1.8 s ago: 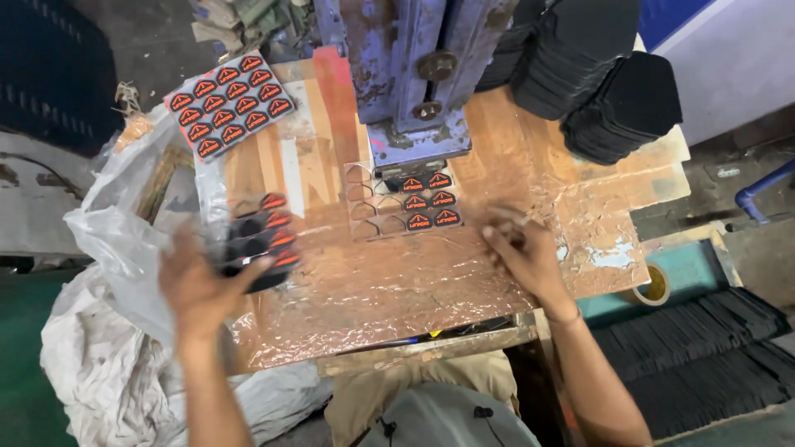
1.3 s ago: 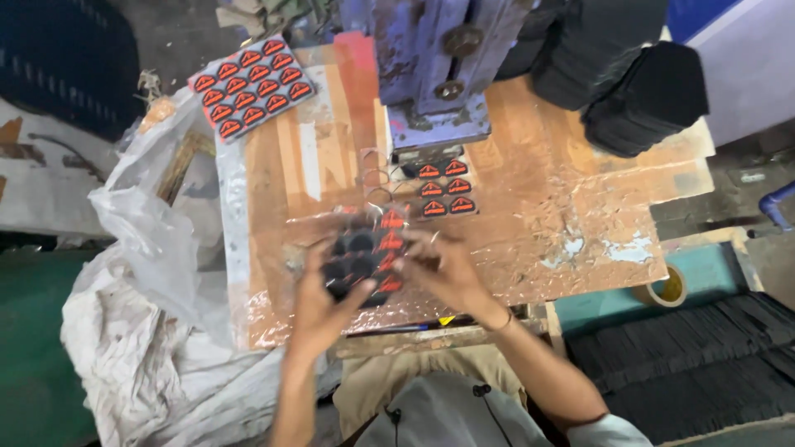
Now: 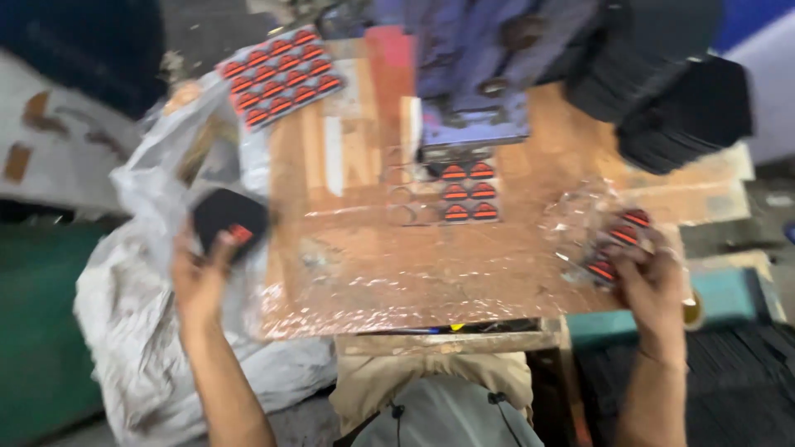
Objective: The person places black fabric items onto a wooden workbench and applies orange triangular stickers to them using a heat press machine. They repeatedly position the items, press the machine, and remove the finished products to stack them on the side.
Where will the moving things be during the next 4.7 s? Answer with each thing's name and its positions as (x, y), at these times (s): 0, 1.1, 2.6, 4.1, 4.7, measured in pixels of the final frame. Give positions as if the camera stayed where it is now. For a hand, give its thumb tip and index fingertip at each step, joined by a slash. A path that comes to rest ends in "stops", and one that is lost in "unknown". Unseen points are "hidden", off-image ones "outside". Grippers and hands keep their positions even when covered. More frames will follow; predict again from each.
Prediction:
clear sheet with one column of orange stickers: (596, 238) (631, 260) (631, 260) (414, 220) (429, 193)
clear sheet with two columns of orange stickers: (442, 186) (371, 251) (307, 257) stops
black fabric piece: (452, 163) (371, 199) (311, 210) stops
black fabric piece: (708, 99) (757, 124) (470, 175) stops
left hand: (239, 234)/(218, 214) (377, 229)/(364, 216) (449, 194)/(442, 169) (445, 217)/(444, 176) (436, 212)/(444, 177)
right hand: (617, 249)/(634, 223) (722, 169)/(745, 145) (487, 182)/(498, 166) (477, 225)/(471, 209) (475, 198)/(484, 172)

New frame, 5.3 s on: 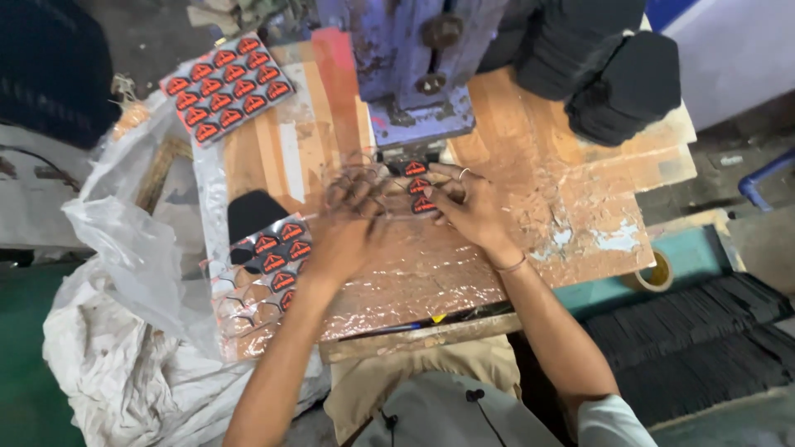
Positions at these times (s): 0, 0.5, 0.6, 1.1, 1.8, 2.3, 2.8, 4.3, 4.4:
clear sheet with one column of orange stickers: (383, 181) (379, 194) (379, 194) (379, 194) (379, 194) (378, 195) (354, 229) (251, 284) (251, 284)
clear sheet with two columns of orange stickers: (263, 276) (244, 313) (319, 326) (385, 302) (526, 226) (570, 225) stops
black fabric piece: (258, 226) (194, 296) (289, 291) (366, 238) (122, 257) hidden hidden hidden hidden
black fabric piece: (410, 165) (410, 165) (410, 165) (410, 165) (410, 165) (405, 162) (359, 165) (250, 215) (250, 215)
black fabric piece: (643, 72) (643, 72) (643, 72) (643, 72) (643, 72) (643, 72) (645, 101) (407, 166) (408, 167)
left hand: (383, 220)/(378, 184) (237, 304)/(218, 276) (305, 306)/(282, 276) (372, 258)/(347, 219) (146, 254)/(93, 256) (402, 164)/(356, 101) (372, 193)/(351, 150) (406, 216)/(388, 171) (406, 219)/(389, 173)
right hand: (432, 199)/(431, 177) (447, 273)/(445, 239) (414, 289)/(414, 247) (412, 293)/(407, 288) (578, 217)/(592, 194) (612, 199)/(628, 180) (648, 141)/(666, 112) (425, 221)/(431, 176) (481, 239)/(504, 210)

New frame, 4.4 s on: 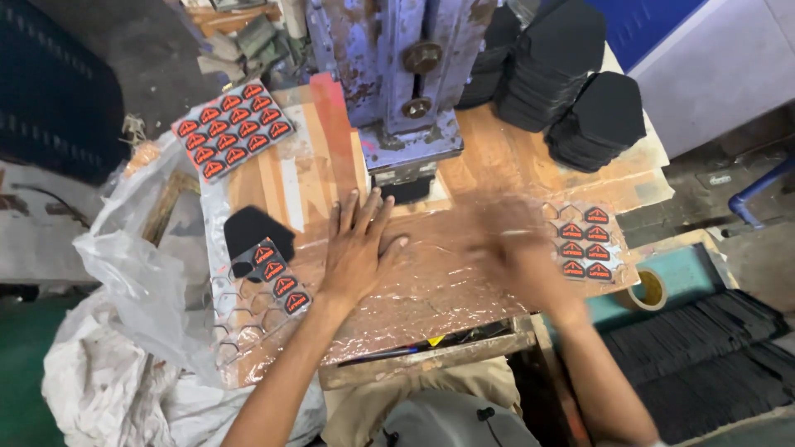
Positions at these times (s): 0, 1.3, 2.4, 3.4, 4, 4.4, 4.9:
clear sheet with one column of orange stickers: (257, 307) (257, 307) (223, 336) (493, 275) (524, 229) (568, 242) (568, 242)
clear sheet with two columns of orange stickers: (563, 241) (395, 193) (395, 191) (395, 191) (395, 191) (409, 199) (353, 242)
black fabric piece: (257, 241) (257, 241) (201, 291) (349, 257) hidden hidden hidden
black fabric piece: (406, 190) (406, 190) (406, 190) (406, 190) (406, 190) (415, 186) (344, 203)
black fabric piece: (610, 107) (610, 107) (610, 107) (610, 107) (610, 107) (610, 107) (631, 106)
left hand: (405, 241)/(388, 198) (391, 233)/(387, 197) (232, 293)/(211, 283) (350, 268)/(332, 229) (334, 202)/(274, 162) (413, 193)/(403, 161) (359, 234)/(336, 180)
right hand: (478, 257)/(498, 229) (436, 200)/(444, 164) (472, 276)/(467, 260) (540, 242)/(536, 247) (564, 222)/(568, 202) (626, 216)/(656, 186) (633, 145)/(640, 128)

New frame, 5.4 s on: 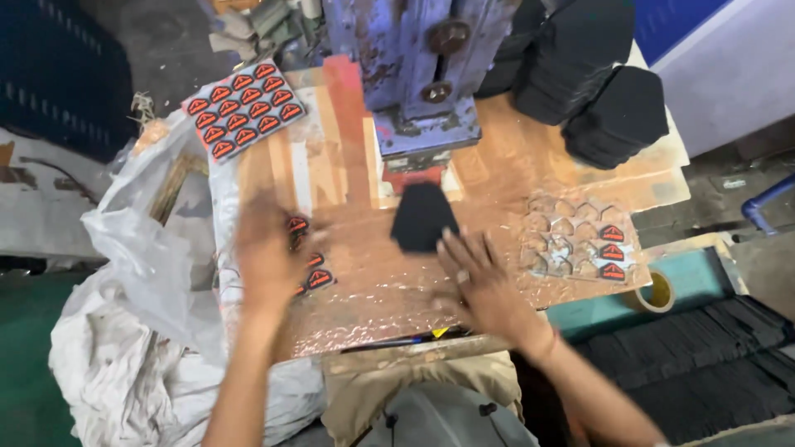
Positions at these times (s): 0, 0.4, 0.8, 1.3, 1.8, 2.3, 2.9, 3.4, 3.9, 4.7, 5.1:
clear sheet with one column of orange stickers: (574, 240) (574, 240) (574, 240) (599, 247) (351, 227) (385, 180) (383, 181) (385, 186) (397, 190) stops
clear sheet with two columns of orange stickers: (283, 263) (270, 267) (270, 267) (270, 267) (270, 267) (270, 267) (270, 267) (270, 267) (277, 270) (396, 278) (404, 296)
black fabric piece: (273, 230) (272, 240) (272, 240) (272, 240) (272, 240) (272, 240) (272, 240) (272, 240) (268, 237) (386, 244) (395, 256)
black fabric piece: (424, 217) (412, 182) stops
left hand: (325, 237)/(276, 194) (403, 222)/(391, 182) (406, 229)/(394, 189) (403, 233)/(393, 193) (403, 242)/(396, 198) (403, 230)/(394, 192) (407, 231)/(396, 190) (408, 235)/(397, 194) (293, 255)/(249, 229) (401, 264)/(379, 231) (387, 295)/(355, 213)
right hand: (432, 300)/(441, 244) (424, 230)/(428, 180) (426, 218)/(432, 180) (629, 260)/(651, 256) (404, 234)/(394, 213) (434, 197)/(436, 180) (429, 199)/(430, 178) (429, 200)/(430, 180) (477, 260)/(473, 247) (428, 280)/(429, 269) (439, 297)/(440, 291)

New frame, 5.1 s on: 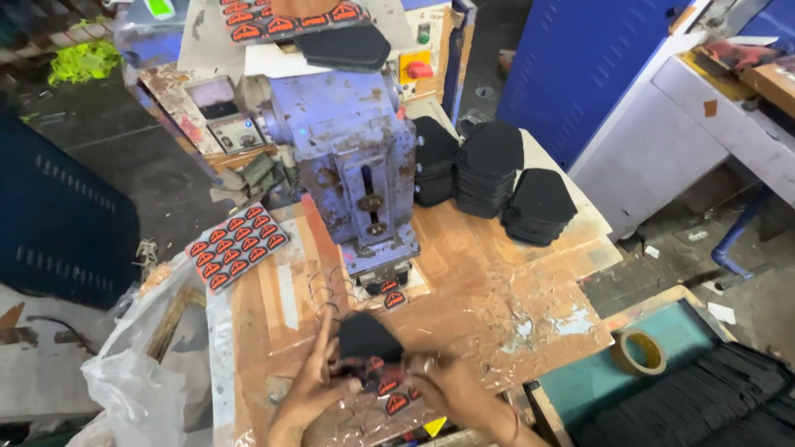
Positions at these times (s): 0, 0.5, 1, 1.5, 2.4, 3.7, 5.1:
clear sheet with one column of orange stickers: (360, 287) (360, 287) (360, 287) (363, 279) (227, 387) stops
clear sheet with two columns of orange stickers: (379, 385) (459, 345) (480, 308) (529, 311) (529, 311) (519, 307) (369, 267)
black fabric piece: (368, 346) (215, 384) hidden hidden hidden hidden hidden
black fabric piece: (386, 282) (386, 282) (386, 282) (389, 277) (241, 346) (235, 348) (235, 348)
black fabric piece: (544, 196) (544, 196) (544, 196) (544, 196) (391, 317) (381, 280) (381, 280)
left hand: (363, 386)/(329, 312) (209, 385)/(183, 367) (354, 330)/(314, 294) (366, 294)/(368, 278) (255, 380)/(233, 341) (374, 323)/(359, 292) (370, 321)/(359, 287)
right hand: (410, 381)/(410, 375) (492, 338)/(493, 337) (512, 297)/(522, 276) (551, 244)/(568, 210) (409, 392)/(409, 334) (501, 314)/(530, 284) (415, 272)/(408, 253)

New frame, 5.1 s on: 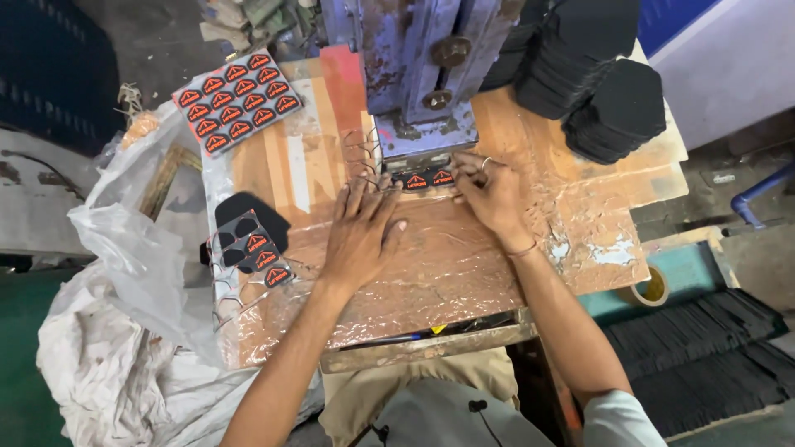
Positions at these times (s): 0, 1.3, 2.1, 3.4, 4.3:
clear sheet with one column of orange stickers: (245, 267) (204, 294) (384, 324) (580, 235) (580, 235)
black fabric piece: (251, 228) (204, 265) (381, 258) hidden hidden
black fabric piece: (630, 97) (630, 97) (630, 97) (630, 97) (437, 229)
left hand: (403, 223)/(396, 183) (215, 282)/(196, 263) (385, 234)/(386, 231) (388, 177)/(331, 129) (268, 261)/(189, 217)
right hand: (459, 177)/(455, 153) (484, 243)/(480, 228) (410, 285)/(405, 274) (628, 212)/(652, 190) (444, 309)/(452, 258)

